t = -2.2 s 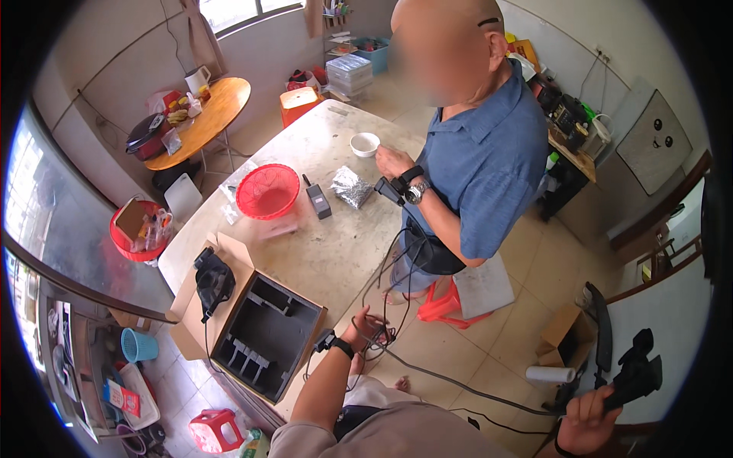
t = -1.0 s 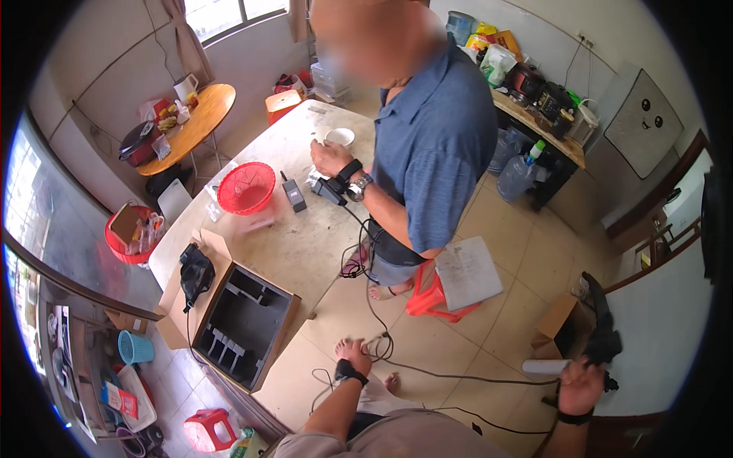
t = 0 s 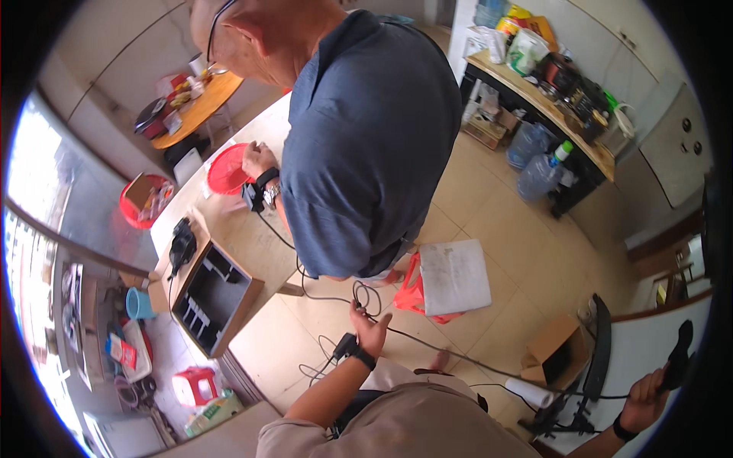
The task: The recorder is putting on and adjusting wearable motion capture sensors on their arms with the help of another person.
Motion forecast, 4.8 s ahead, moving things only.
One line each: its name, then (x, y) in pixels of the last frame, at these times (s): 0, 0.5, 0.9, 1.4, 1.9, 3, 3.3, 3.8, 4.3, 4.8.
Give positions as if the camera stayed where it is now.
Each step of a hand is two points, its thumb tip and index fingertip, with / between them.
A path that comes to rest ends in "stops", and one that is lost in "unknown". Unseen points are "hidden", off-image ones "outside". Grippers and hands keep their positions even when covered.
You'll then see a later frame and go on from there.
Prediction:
black wrist sensor with strap: (678, 361) (689, 314) (688, 284) (670, 199) (651, 113) outside outside (284, 15) (301, 94) (314, 75)
black sensor cable: (464, 356) (516, 338) (520, 325) (542, 273) (567, 197) (462, 32) (406, 6) (370, 47) (383, 95) (376, 78)
left hand: (386, 317)/(359, 303) (373, 303)/(387, 293) (373, 280)/(381, 277) (315, 300)/(324, 305) (321, 309)/(321, 318) (389, 343)/(386, 343) (447, 295)/(444, 298) (425, 85)/(420, 84) (349, 108)/(333, 111) (342, 81)/(325, 83)
right hand: (664, 388)/(664, 366) (682, 335)/(678, 326) (686, 304)/(679, 304) (671, 204)/(665, 204) (648, 117)/(643, 119) outside outside (294, 19)/(296, 25) (305, 88)/(311, 100) (318, 70)/(326, 82)

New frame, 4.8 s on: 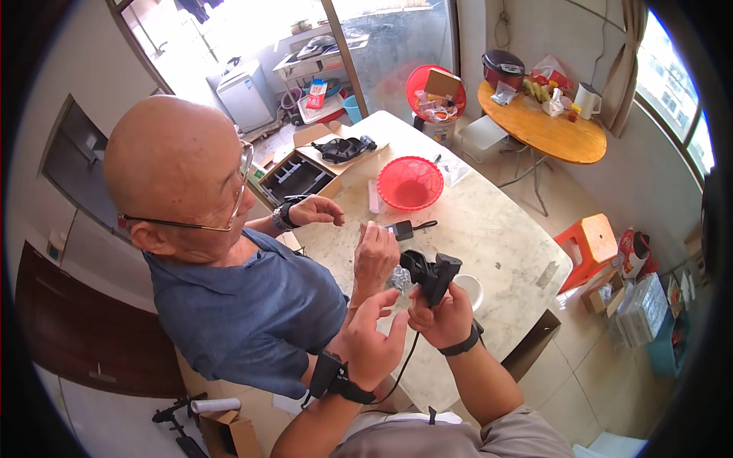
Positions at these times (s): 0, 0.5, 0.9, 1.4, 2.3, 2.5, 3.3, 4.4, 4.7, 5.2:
black wrist sensor with strap: (434, 275) (419, 317) (432, 315) (438, 311) (434, 346) (426, 368) (423, 381) (422, 375) (420, 363) (420, 367)
black sensor cable: (404, 364) (415, 379) (409, 376) (405, 381) (400, 400) (400, 406) hidden hidden hidden hidden
left hand: (399, 315)/(390, 290) (405, 299)/(404, 283) (400, 312)/(401, 294) (402, 326)/(403, 297) (403, 353)/(397, 332) (398, 356)/(393, 336) (404, 373)/(410, 366) (396, 371)/(388, 368) (357, 362)/(352, 361) (389, 363)/(386, 356)
right hand: (452, 280)/(413, 293) (423, 340)/(413, 312) (415, 334)/(419, 306) (444, 323)/(433, 303) (452, 364)/(426, 323) (455, 364)/(424, 336) (426, 379)/(427, 365) (425, 352)/(425, 343) (428, 326)/(428, 319) (410, 347)/(407, 335)

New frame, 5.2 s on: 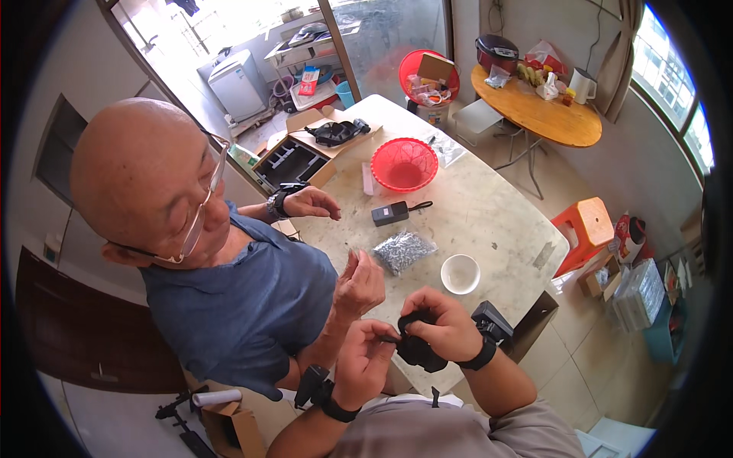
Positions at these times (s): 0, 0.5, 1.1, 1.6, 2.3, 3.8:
black wrist sensor with strap: (419, 346) (416, 343) (412, 350) (401, 321) (398, 319) (387, 331)
black sensor cable: hidden hidden (370, 384) (366, 378) (378, 379) (354, 374)
left hand: (388, 342)/(385, 334) (394, 350)/(405, 343) (387, 352)/(390, 352) (351, 299)/(361, 299) (350, 285)/(361, 290) (353, 297)/(360, 301)
right hand: (408, 325)/(405, 312) (405, 316)/(399, 314) (401, 312)/(400, 316) (389, 277)/(392, 290) (387, 286)/(370, 295) (387, 303)/(369, 306)

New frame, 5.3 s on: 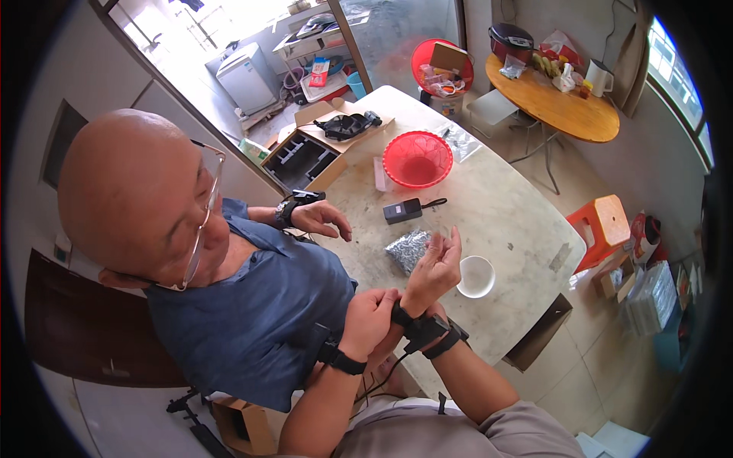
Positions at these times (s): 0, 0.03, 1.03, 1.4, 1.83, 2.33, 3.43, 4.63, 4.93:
left hand: (392, 294)/(398, 300) (390, 295)/(397, 301) (415, 316)/(404, 294) (426, 317)/(412, 296) (423, 320)/(408, 298) (403, 319)/(398, 309) (399, 335)/(399, 325) (413, 360)/(414, 362) (410, 356)/(414, 355)
right hand: (432, 259)/(413, 248) (432, 259)/(414, 247) (418, 323)/(418, 313) (414, 327)/(420, 312) (414, 328)/(417, 297) (415, 332)/(416, 298) (407, 330)/(415, 299) (410, 338)/(415, 309) (408, 338)/(413, 308)

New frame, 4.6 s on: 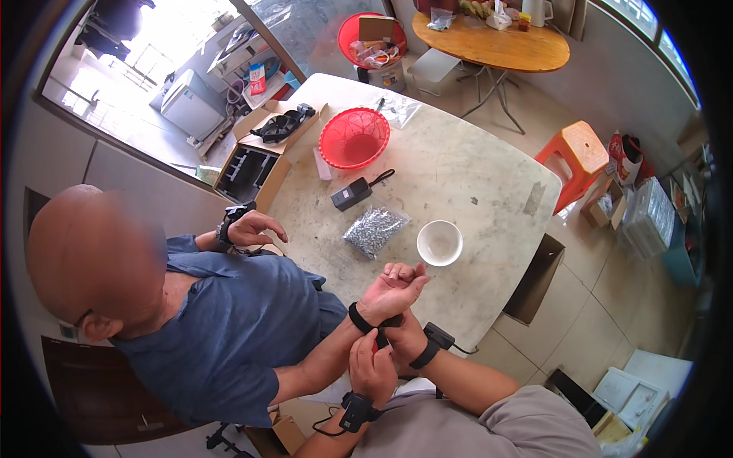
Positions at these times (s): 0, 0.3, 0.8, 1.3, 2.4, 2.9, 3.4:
black wrist sensor with strap: (383, 324) (382, 324) (380, 324) (378, 317) (387, 300) (403, 278) hidden
left hand: (386, 348)/(386, 351) (381, 345)/(382, 344) (356, 335)/(351, 332) (346, 317)/(341, 310) (342, 415)/(339, 408) (319, 455)/(314, 452) outside
right hand: (379, 326)/(379, 293) (376, 327)/(377, 293) (373, 333)/(376, 293) (370, 331)/(375, 292) (377, 300)/(383, 285) (408, 308)/(410, 295) (363, 387)/(364, 379)

